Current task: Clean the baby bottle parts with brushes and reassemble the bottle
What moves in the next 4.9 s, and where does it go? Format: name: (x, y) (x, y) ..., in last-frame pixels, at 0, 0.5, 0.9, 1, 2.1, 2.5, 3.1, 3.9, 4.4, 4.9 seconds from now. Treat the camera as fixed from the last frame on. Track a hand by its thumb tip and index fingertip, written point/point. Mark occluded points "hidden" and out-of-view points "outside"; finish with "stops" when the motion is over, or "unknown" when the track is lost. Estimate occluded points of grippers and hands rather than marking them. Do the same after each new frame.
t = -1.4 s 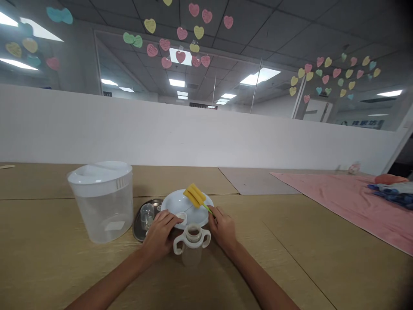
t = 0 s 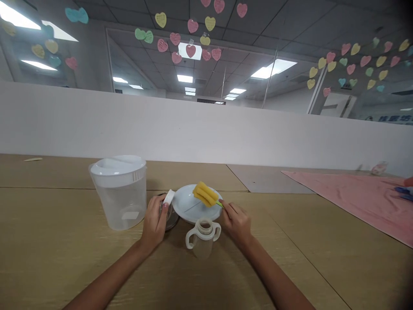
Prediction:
yellow sponge brush with green handle: (215, 201) (212, 203) (212, 203) (212, 203) (208, 206) (213, 203) (210, 205) (208, 206) (210, 203) (212, 202)
clear baby bottle with white handles: (203, 238) (203, 238) (203, 238) (203, 238) (203, 238) (203, 238) (207, 239) (206, 249) (196, 241) (170, 206)
white screw collar ring: (169, 198) (166, 211) (164, 211) (165, 211) (162, 212) (164, 212) (164, 212) (164, 212) (164, 212) hidden
left hand: (166, 204)/(170, 199) (167, 201)/(167, 209) (169, 204)/(167, 204) (168, 203)/(167, 201) (166, 205)/(170, 202) (199, 245)/(200, 220) (204, 246)/(203, 222) (211, 274)/(217, 233) (200, 256)/(202, 227) (176, 209)/(168, 195)
right hand: (225, 208)/(219, 201) (223, 210)/(218, 204) (222, 210)/(217, 206) (222, 210)/(217, 206) (221, 212)/(215, 209) (220, 211)/(216, 202) (219, 212)/(214, 204) (218, 212)/(213, 204) (221, 211)/(216, 203) (223, 209)/(217, 201)

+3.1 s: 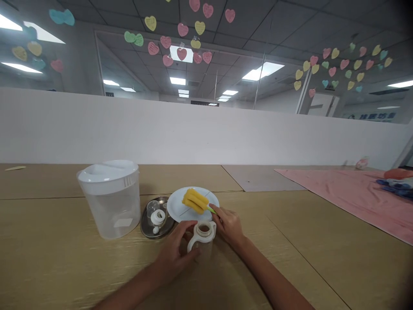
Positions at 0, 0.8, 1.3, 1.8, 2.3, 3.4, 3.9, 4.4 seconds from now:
yellow sponge brush with green handle: (206, 207) (204, 208) (205, 205) (207, 204) (205, 207) (203, 212) (196, 216) (192, 218)
clear baby bottle with white handles: (203, 241) (202, 251) (191, 244) (164, 210) (169, 211) (168, 210) (171, 213) (181, 219)
left hand: (200, 249)/(198, 225) (207, 277)/(212, 235) (196, 260)/(198, 230) (171, 213)/(162, 199) (173, 217)/(167, 200) (171, 215)/(172, 200) (170, 219)/(178, 207) (175, 220)/(184, 210)
right hand: (214, 213)/(209, 206) (214, 213)/(209, 205) (216, 212)/(211, 204) (218, 210)/(212, 202) (216, 212)/(210, 204) (218, 213)/(211, 207) (216, 214)/(207, 211) (211, 216)/(205, 215)

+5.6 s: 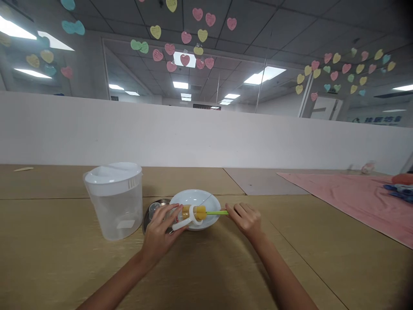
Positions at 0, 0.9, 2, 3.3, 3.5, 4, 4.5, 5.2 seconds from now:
yellow sponge brush with green handle: (206, 213) (229, 200) (228, 208) (230, 212) stops
clear baby bottle with white handles: (183, 215) (167, 208) (171, 212) (193, 248) (191, 247) (193, 245) stops
left hand: (183, 224)/(183, 207) (171, 211)/(164, 196) (171, 211)/(168, 201) (197, 257)/(200, 229) (189, 251)/(191, 224) (170, 217)/(175, 212) (171, 219)/(170, 215) (167, 220)/(170, 208)
right hand: (226, 209)/(227, 207) (239, 208)/(242, 214) (233, 214)/(236, 219) (199, 249)/(192, 234) (198, 249)/(191, 235) (198, 246)/(191, 231) (198, 243)/(192, 229) (211, 219)/(207, 209)

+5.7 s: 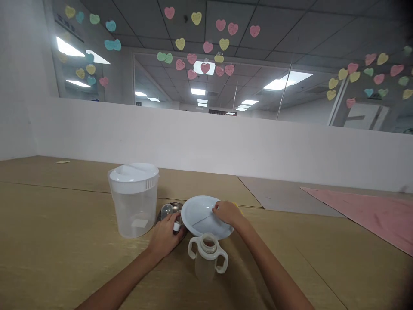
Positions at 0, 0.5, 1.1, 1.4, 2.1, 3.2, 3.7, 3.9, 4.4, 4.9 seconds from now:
thin wire straw brush: (206, 217) (205, 219) (210, 218) (215, 207) (235, 182) (231, 184) hidden hidden hidden (209, 189)
clear silicone nipple with straw: hidden hidden hidden hidden hidden (182, 200) (192, 204) (192, 215) (193, 216) (199, 208)
left hand: (182, 227)/(182, 217) (183, 226)/(182, 222) (182, 223)/(175, 204) (178, 228)/(177, 206) (174, 229)/(175, 232) (176, 211)/(175, 211) (180, 220)/(187, 217) (182, 222)/(190, 221) (182, 220)/(187, 219) (182, 217)/(182, 217)
right hand: (215, 209)/(216, 211) (210, 216)/(212, 215) (211, 207)/(209, 210) (215, 196)/(211, 197) (233, 183)/(229, 183) (231, 184)/(226, 186) (204, 201)/(197, 203) (194, 199)/(193, 211) (193, 217)/(190, 210) (205, 199)/(200, 195)

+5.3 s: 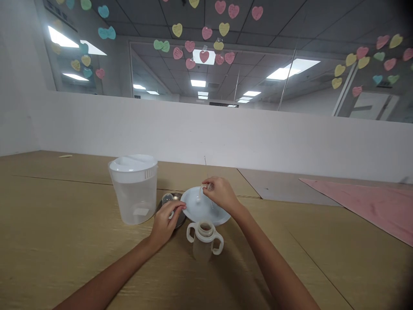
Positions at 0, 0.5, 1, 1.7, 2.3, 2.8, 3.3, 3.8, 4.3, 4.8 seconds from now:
thin wire straw brush: (208, 178) (196, 192) hidden hidden (190, 185) (191, 185) (193, 182) (191, 183) (196, 181) (196, 181)
clear silicone nipple with straw: (198, 196) (193, 206) (187, 210) (191, 214) (188, 210) (189, 211) (189, 210) (189, 209) (186, 207) (187, 206)
left hand: (181, 208)/(185, 207) (187, 216)/(194, 214) (186, 214)/(188, 212) (190, 215)/(194, 212) (189, 214)/(194, 212) (189, 214)/(194, 211) (189, 213)/(194, 211) (188, 213)/(194, 212) (188, 211)/(193, 209) (188, 211)/(193, 208)
right hand: (206, 188)/(202, 184) (196, 206)/(194, 201) (190, 210)/(190, 215) (191, 216)/(189, 217) (200, 194)/(189, 192) (191, 196)/(183, 194) (193, 193)/(184, 185) (192, 194)/(191, 170) (192, 192)/(193, 188) (192, 191)/(192, 189)

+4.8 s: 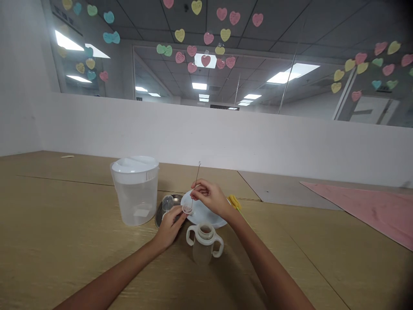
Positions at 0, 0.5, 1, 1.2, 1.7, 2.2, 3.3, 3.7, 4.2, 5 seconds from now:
right hand: (193, 193)/(192, 191) (191, 201)/(191, 198) (191, 202)/(192, 200) (191, 202)/(192, 200) (191, 200)/(192, 198) (188, 204)/(189, 203) (191, 200)/(192, 199) (189, 201)/(190, 201) (189, 203)/(188, 204) (189, 204)/(187, 206)

